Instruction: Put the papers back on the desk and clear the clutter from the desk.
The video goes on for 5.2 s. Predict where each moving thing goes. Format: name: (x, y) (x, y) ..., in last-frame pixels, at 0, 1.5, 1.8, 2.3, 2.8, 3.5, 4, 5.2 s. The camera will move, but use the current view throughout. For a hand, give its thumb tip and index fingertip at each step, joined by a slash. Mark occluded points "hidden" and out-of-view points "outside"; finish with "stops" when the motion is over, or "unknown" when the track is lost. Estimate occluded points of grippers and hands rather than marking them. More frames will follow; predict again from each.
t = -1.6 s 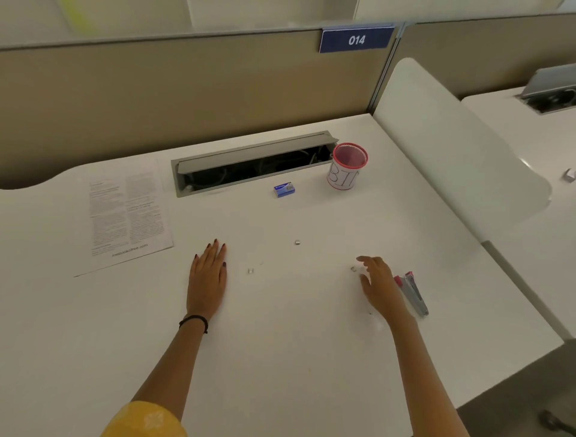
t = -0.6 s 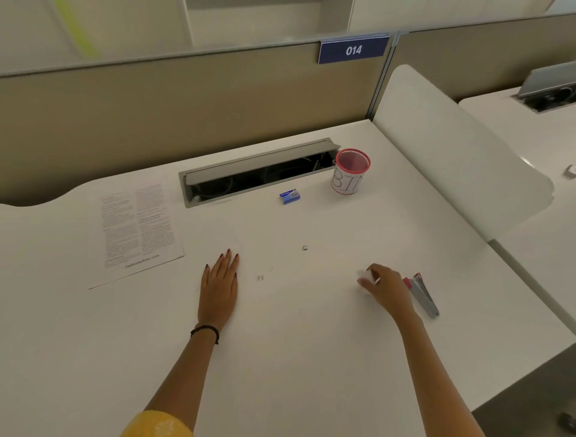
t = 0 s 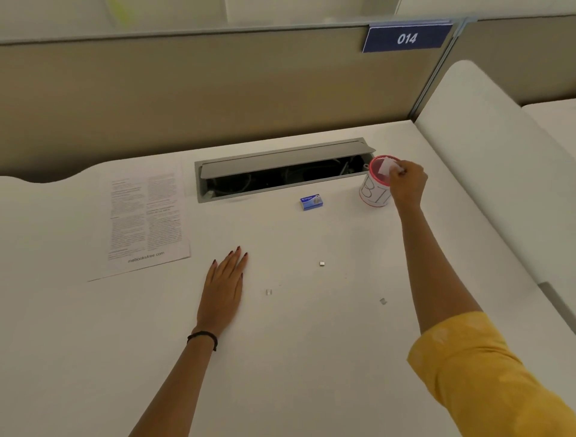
small clump of metal staples: (322, 263) (322, 263) (322, 263) (322, 263) (300, 276) hidden hidden hidden
small clump of metal staples: (268, 292) (268, 292) (268, 292) (268, 292) (268, 292) (268, 292) (268, 292) (274, 305)
left hand: (239, 274)/(243, 253) (231, 315)/(235, 290) (230, 305)/(235, 282) (230, 286)/(234, 263) (230, 283)/(234, 261) (231, 281)/(235, 259) (231, 276)/(236, 254) (228, 311)/(230, 285)
right hand: (398, 166)/(390, 170) (370, 322)/(366, 315) (339, 281)/(331, 274) (321, 272)/(316, 265) (311, 291)/(303, 278) (347, 226)/(344, 222) (385, 168)/(389, 163) (284, 316)/(277, 304)

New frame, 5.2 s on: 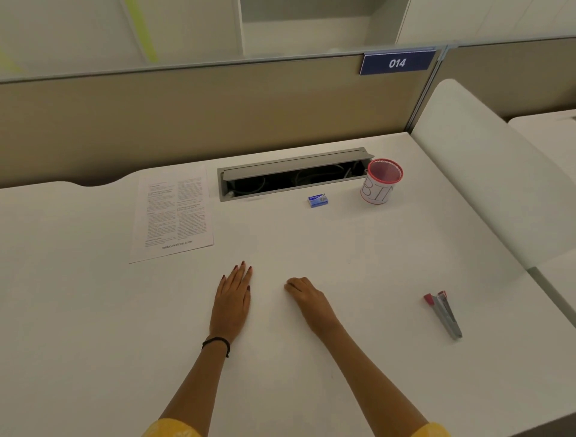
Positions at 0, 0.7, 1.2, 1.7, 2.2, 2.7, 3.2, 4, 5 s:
left hand: (246, 287)/(248, 268) (261, 266)/(261, 251) (262, 254)/(262, 238) (263, 264)/(261, 247) (260, 295)/(258, 274) (257, 312)/(255, 289) (236, 310)/(223, 291) (224, 325)/(219, 299) (203, 319)/(198, 297)
right hand: (294, 293)/(289, 284) (362, 221)/(359, 219) (398, 171)/(393, 169) (374, 224)/(369, 216) (314, 291)/(315, 266) (302, 347)/(295, 316) (383, 329)/(387, 309) (337, 346)/(341, 315) (273, 340)/(264, 315)

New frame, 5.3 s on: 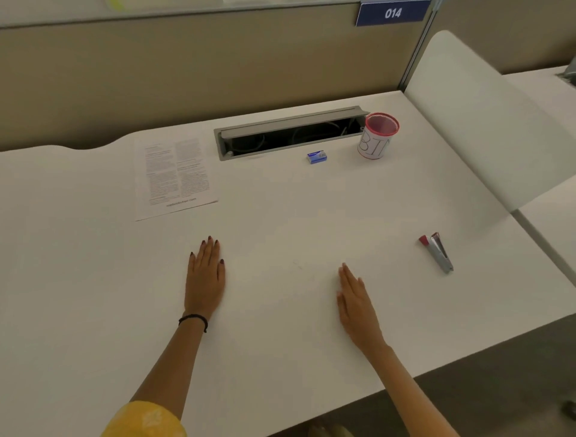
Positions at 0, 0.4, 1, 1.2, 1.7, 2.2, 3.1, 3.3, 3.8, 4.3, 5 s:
right hand: (338, 290)/(342, 266) (316, 327)/(346, 304) (279, 277)/(306, 257) (290, 276)/(310, 256) (290, 277)/(281, 258) (290, 281)/(294, 264) (287, 270)/(288, 273) (289, 269)/(289, 273) (304, 267)/(297, 263) (292, 266)/(291, 265) (292, 264)/(286, 266)

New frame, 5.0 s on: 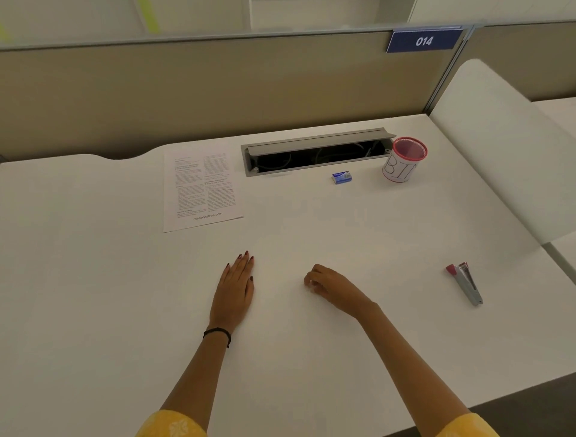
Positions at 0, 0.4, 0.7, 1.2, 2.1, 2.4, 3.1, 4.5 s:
left hand: (250, 278)/(250, 257) (250, 278)/(249, 257) (250, 278)/(249, 257) (250, 276)/(250, 256) (249, 276)/(250, 257) (258, 267)/(255, 249) (274, 240)/(273, 223) (263, 266)/(259, 247)
right hand: (315, 286)/(310, 288) (318, 284)/(314, 289) (317, 283)/(312, 290) (313, 291)/(314, 288) (324, 304)/(312, 299) (335, 279)/(329, 277) (430, 151)/(429, 149) (299, 289)/(303, 262)

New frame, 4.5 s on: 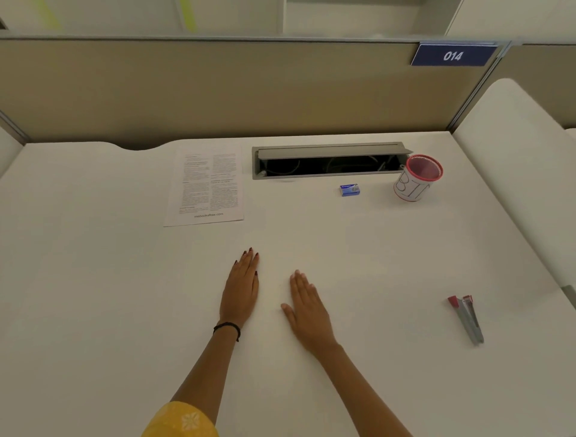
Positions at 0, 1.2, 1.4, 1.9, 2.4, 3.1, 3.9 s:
right hand: (286, 302)/(295, 274) (308, 310)/(305, 297) (306, 302)/(304, 291) (295, 302)/(296, 298) (298, 299)/(296, 301) (285, 301)/(278, 296) (281, 324)/(273, 314)

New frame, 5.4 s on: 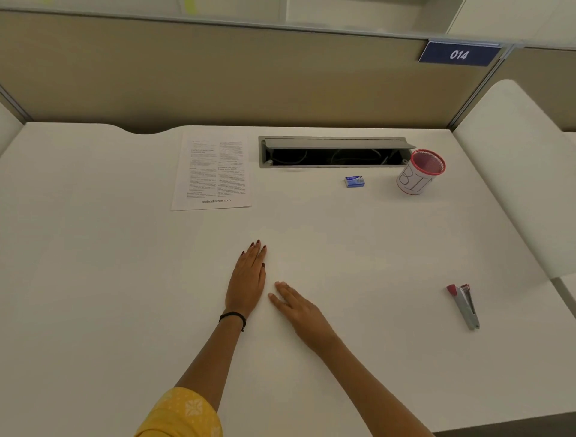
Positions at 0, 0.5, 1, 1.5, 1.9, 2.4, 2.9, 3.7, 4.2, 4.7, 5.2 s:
left hand: (261, 264)/(262, 245) (262, 264)/(261, 245) (262, 264)/(262, 246) (262, 262)/(263, 245) (262, 262)/(262, 245) (262, 262)/(262, 245) (262, 263)/(262, 245) (284, 247)/(284, 229) (292, 225)/(290, 210) (292, 222)/(290, 208) (265, 245)/(264, 229)
right hand: (288, 328)/(272, 296) (292, 298)/(285, 296) (299, 285)/(289, 285) (289, 294)/(293, 285) (298, 286)/(292, 278) (286, 293)/(286, 287) (288, 288)/(286, 293) (368, 224)/(364, 227) (440, 163)/(432, 166) (437, 162)/(436, 155) (314, 244)/(312, 228)

